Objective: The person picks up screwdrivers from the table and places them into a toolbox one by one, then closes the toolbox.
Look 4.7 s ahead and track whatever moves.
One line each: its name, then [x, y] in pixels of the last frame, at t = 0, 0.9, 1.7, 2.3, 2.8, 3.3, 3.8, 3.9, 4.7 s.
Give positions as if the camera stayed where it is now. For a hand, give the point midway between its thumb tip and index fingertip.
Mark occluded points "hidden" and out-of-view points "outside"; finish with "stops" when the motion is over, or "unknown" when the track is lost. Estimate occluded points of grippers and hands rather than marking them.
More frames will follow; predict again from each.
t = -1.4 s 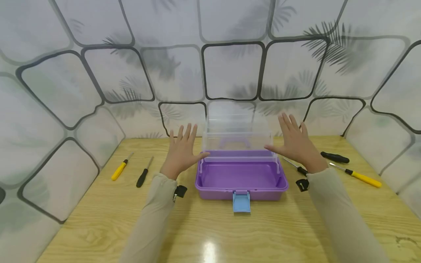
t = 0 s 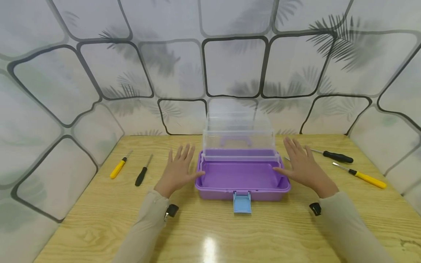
left hand: [199, 158] [204, 166] [206, 171] stops
right hand: [279, 154] [277, 165] [277, 169] [291, 159] [310, 153] [320, 156] [317, 163] [316, 164] [313, 176]

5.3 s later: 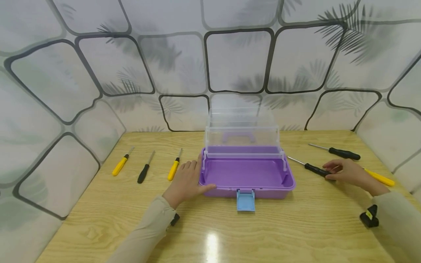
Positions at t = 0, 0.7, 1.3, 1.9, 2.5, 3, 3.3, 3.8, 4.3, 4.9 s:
black-handled screwdriver: [313, 169] [312, 168] [311, 167] [312, 168] [314, 166] [319, 164] [323, 160] [327, 151] [326, 142] [315, 136]
right hand: [322, 172] [320, 173] [321, 174] [323, 173] [326, 171] [332, 167] [335, 163] [340, 153] [340, 145] [331, 137]

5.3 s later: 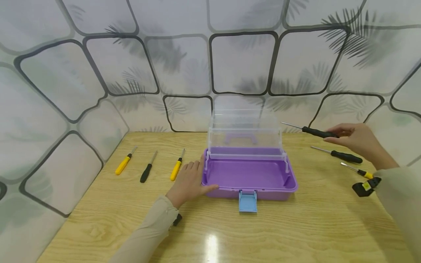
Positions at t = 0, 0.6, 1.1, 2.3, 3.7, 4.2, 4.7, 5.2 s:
black-handled screwdriver: [310, 131] [294, 130] [283, 131] [257, 138] [248, 150] stops
right hand: [325, 136] [308, 134] [296, 135] [271, 141] [261, 151] stops

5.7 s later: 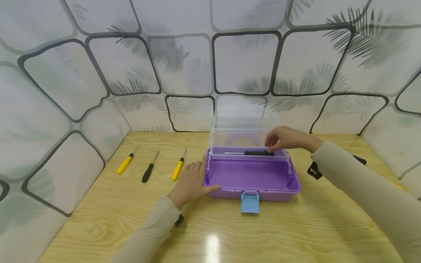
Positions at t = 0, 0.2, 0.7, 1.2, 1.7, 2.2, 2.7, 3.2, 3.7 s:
right hand: [267, 150] [271, 147] [286, 144] [306, 147] [321, 148] [333, 150] [351, 154] [363, 156] [369, 162]

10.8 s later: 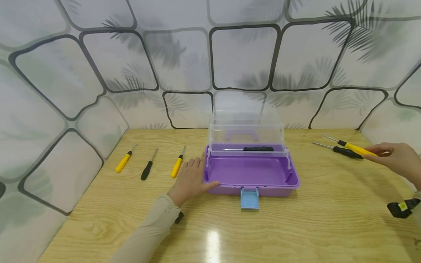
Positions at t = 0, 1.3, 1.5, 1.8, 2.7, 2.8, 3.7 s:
yellow-handled screwdriver: [351, 147] [334, 140] [332, 138] [327, 136] [319, 133] [318, 133] [303, 131]
right hand: [363, 153] [344, 145] [342, 143] [337, 141] [330, 138] [329, 137] [314, 135]

